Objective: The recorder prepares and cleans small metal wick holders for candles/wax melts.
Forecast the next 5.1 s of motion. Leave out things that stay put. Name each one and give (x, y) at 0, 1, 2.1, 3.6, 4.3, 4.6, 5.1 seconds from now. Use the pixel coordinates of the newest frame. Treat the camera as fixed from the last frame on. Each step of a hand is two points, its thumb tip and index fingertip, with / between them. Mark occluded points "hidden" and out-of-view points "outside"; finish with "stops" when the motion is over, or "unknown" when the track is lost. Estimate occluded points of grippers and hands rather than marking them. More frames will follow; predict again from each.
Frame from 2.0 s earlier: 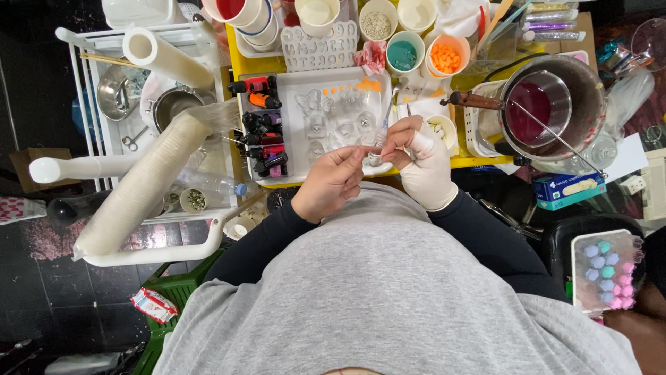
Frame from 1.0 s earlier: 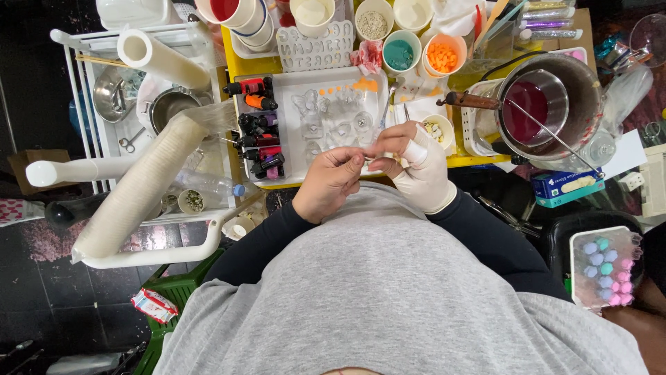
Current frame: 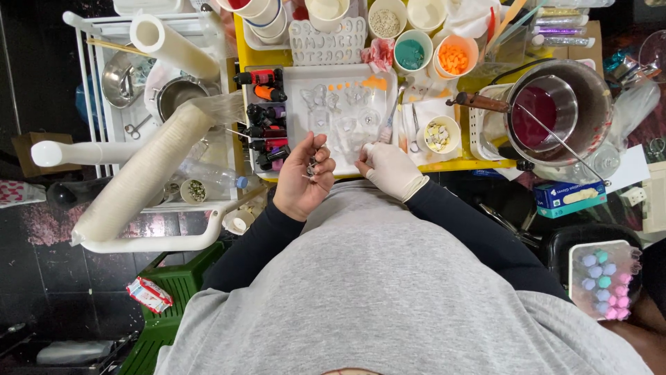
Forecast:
bunch of short wicks with metal tabs: (310, 169) (345, 178) hidden hidden hidden hidden hidden
clear star-shaped plastic mold: (357, 152) (365, 158) (372, 173) (368, 173) stops
short white wick with metal tab: (377, 166) (386, 175) (400, 171) (375, 172) (376, 172) (374, 170) (370, 170)
left hand: (308, 135)/(320, 140) (344, 145)/(360, 167) (364, 177)/(386, 178) (367, 181)/(385, 163) stops
right hand: (356, 166)/(363, 164) (389, 185)/(395, 177) (411, 182)/(417, 177) (383, 182)/(386, 173) (385, 179)/(389, 171) (381, 177)/(390, 172) (377, 176)/(384, 172)

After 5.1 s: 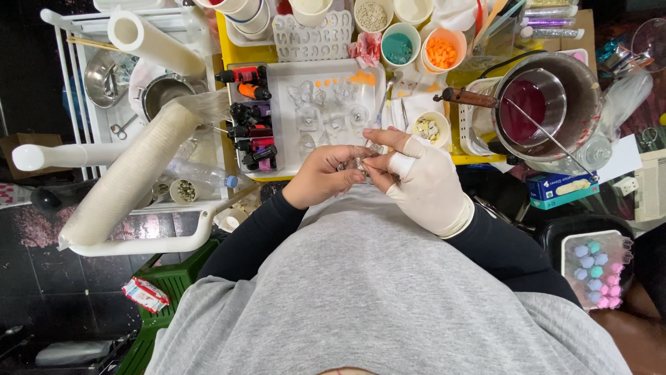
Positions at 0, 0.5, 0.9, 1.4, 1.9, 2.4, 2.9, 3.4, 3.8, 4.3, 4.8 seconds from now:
bunch of short wicks with metal tabs: hidden hidden hidden hidden hidden hidden hidden hidden (312, 163) (327, 170) (320, 164)
clear star-shaped plastic mold: (357, 165) (358, 165) (362, 164) (358, 165) (359, 166) (360, 160) (356, 141) (357, 146) (350, 145) stops
short white wick with metal tab: (360, 162) (362, 165) (359, 164) (357, 165) (359, 165) (361, 159) (357, 140) (357, 145) (349, 145) stops
short white wick with metal tab: hidden hidden hidden hidden hidden hidden hidden hidden hidden (330, 154) (350, 125)
left hand: (363, 177)/(376, 156) (365, 174)/(378, 154) (354, 170)/(372, 158) (356, 174)/(371, 161) (351, 171)/(372, 165) (351, 162)/(367, 154) (300, 141)/(324, 138) (304, 141)/(328, 140) (300, 134)/(328, 128) (317, 129)/(353, 124) (311, 134)/(335, 131)
right hand: (368, 169)/(374, 165) (369, 170)/(374, 164) (371, 184)/(379, 153) (367, 181)/(367, 169) (362, 182)/(366, 155) (363, 178)/(360, 147) (363, 154)/(367, 135) (357, 157)/(354, 134) (361, 156)/(361, 132) (337, 167)/(334, 153) (361, 136)/(358, 132)

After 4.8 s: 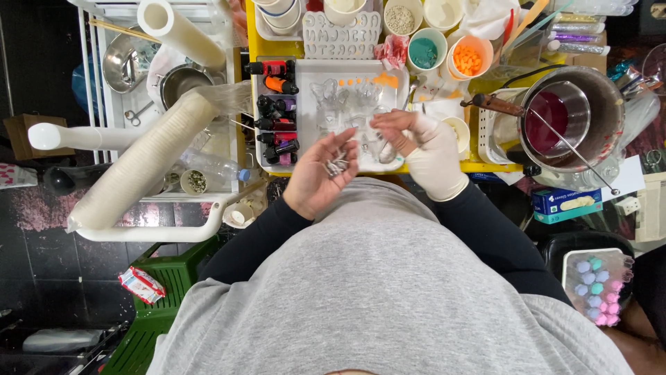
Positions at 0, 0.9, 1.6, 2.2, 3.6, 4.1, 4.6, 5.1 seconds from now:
bunch of short wicks with metal tabs: (336, 164) (302, 172) (348, 181) (358, 182) hidden hidden hidden hidden
clear rounded plastic mold: (359, 119) (364, 124) (378, 165) (385, 154) (381, 162) (380, 161) (377, 158) (372, 153)
short white wick with metal tab: (373, 126) hidden hidden (404, 169) (381, 170) (380, 169) (376, 162) (373, 157)
left hand: (330, 133)/(354, 132) (301, 136)/(316, 137) (358, 146)/(375, 175) (364, 152)/(396, 161) (366, 163)/(396, 163) (366, 162)/(396, 162) (365, 160)/(394, 163) (357, 147)/(386, 156)
right hand: (383, 138)/(380, 134) (379, 133)/(368, 126) (392, 174)/(378, 166) (408, 174)/(417, 167) (380, 186)/(383, 174) (381, 188)/(383, 176) (381, 180)/(387, 170) (382, 177)/(389, 163)

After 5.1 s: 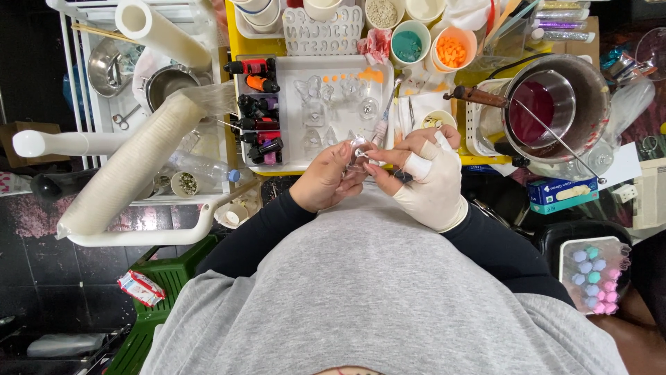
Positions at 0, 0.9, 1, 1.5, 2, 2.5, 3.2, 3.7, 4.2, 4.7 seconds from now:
short white wick with metal tab: (359, 153) (365, 156) (365, 158) (390, 155) (393, 159) (393, 163) (388, 161) (386, 162) (373, 160) (371, 161)
left hand: (344, 143)/(375, 152) (354, 154)/(380, 155) (356, 155)/(381, 155) (354, 150)/(380, 159) (344, 146)/(372, 159) (342, 146)/(371, 161) (343, 146)/(371, 161) (354, 148)/(380, 157) (356, 152)/(383, 155) (360, 155)/(385, 161)
right hand: (370, 173)/(375, 158) (371, 167)/(376, 161) (371, 166)/(376, 157) (396, 157)/(398, 153) (416, 154)/(418, 152) (408, 157)/(412, 154) (396, 162)/(398, 147) (389, 178)/(395, 171) (376, 184)/(375, 186) (378, 174)/(394, 185)

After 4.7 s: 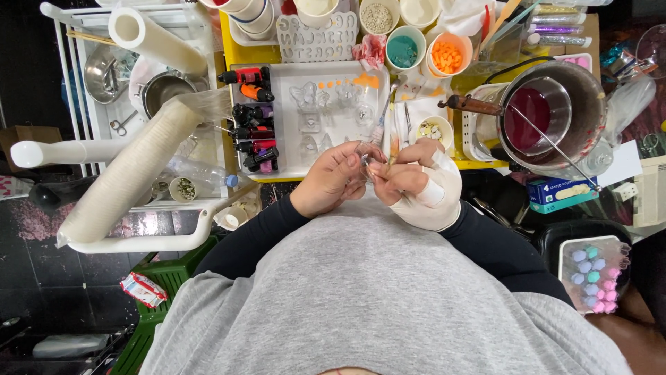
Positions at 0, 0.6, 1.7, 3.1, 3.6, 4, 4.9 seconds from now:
clear rounded plastic mold: (366, 155) (366, 153) (362, 150) (356, 148) (355, 144) (353, 145) (353, 150)
short white wick with metal tab: (366, 160) (365, 158) (362, 157) (357, 150) (355, 144) (354, 146) (353, 150)
left hand: (356, 155)/(381, 161) (355, 152)/(379, 157) (351, 151)/(373, 150) (345, 145)/(369, 148) (348, 146)/(368, 141) (349, 147)/(368, 145) (339, 136)/(368, 152)
right hand: (374, 174)/(390, 185) (371, 170)/(383, 179) (370, 165)/(371, 158) (365, 163)/(367, 157) (364, 157)/(365, 143) (368, 154)/(358, 139) (372, 162)/(377, 148)

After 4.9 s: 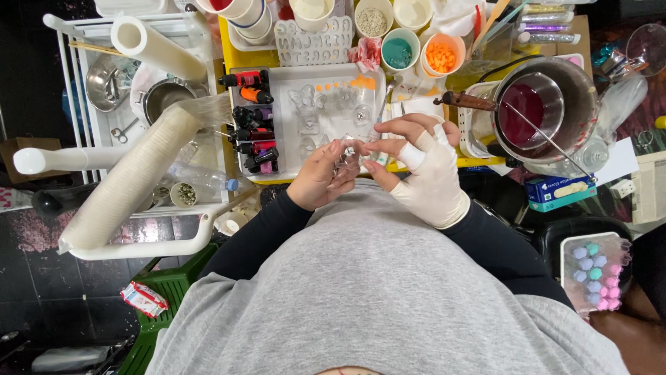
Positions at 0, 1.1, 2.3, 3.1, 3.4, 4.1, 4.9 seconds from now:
bunch of short wicks with metal tabs: hidden hidden (295, 171) (326, 167) (330, 166) hidden hidden
clear rounded plastic mold: (350, 152) (349, 160) (336, 116) stops
short white wick with metal tab: (350, 152) (349, 159) (337, 119) stops
short white wick with metal tab: hidden hidden hidden (334, 154) (354, 137) (372, 154) (397, 164)
left hand: (335, 139)/(364, 154) (336, 145)/(366, 159) (279, 142)/(310, 130) (318, 131)/(351, 125) (323, 133)/(349, 128) (366, 156)/(381, 155) (399, 173)/(400, 166)
right hand: (368, 164)/(372, 149) (351, 192)/(366, 138) (335, 134)/(336, 103) (338, 172)/(343, 158) (362, 143)/(361, 139) (379, 156)/(377, 150) (403, 170)/(404, 161)

